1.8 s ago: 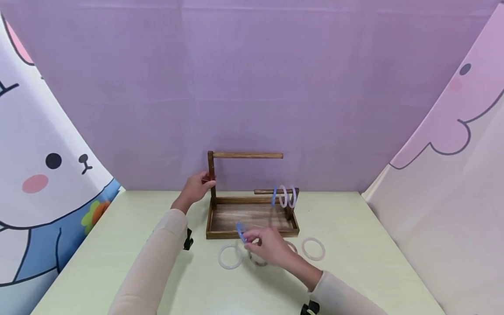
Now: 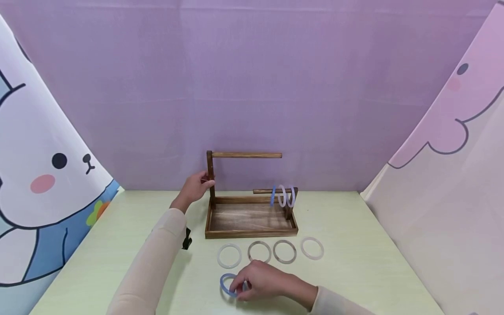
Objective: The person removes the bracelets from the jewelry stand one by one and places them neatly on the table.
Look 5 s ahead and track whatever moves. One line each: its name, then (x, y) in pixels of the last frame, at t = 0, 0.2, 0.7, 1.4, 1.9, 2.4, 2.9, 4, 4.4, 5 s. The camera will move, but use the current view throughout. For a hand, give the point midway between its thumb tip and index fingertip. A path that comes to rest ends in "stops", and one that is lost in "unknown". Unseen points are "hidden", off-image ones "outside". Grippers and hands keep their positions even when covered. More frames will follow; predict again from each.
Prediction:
blue bangle: (231, 284) (231, 288) (231, 293) (229, 297) stops
right hand: (233, 298) (233, 300) (233, 306) (230, 313) (229, 314) (232, 298) (232, 281) (262, 230) (270, 215) (270, 205)

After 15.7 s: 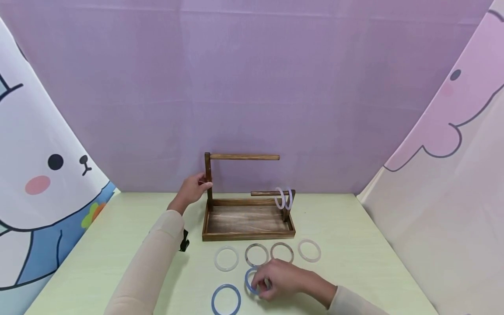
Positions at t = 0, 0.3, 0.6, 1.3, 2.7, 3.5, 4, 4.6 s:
blue bangle: (255, 281) (257, 286) (259, 289) (261, 291) stops
right hand: (258, 295) (260, 300) (261, 302) (262, 306) (263, 256) (269, 233) (277, 218) (280, 205)

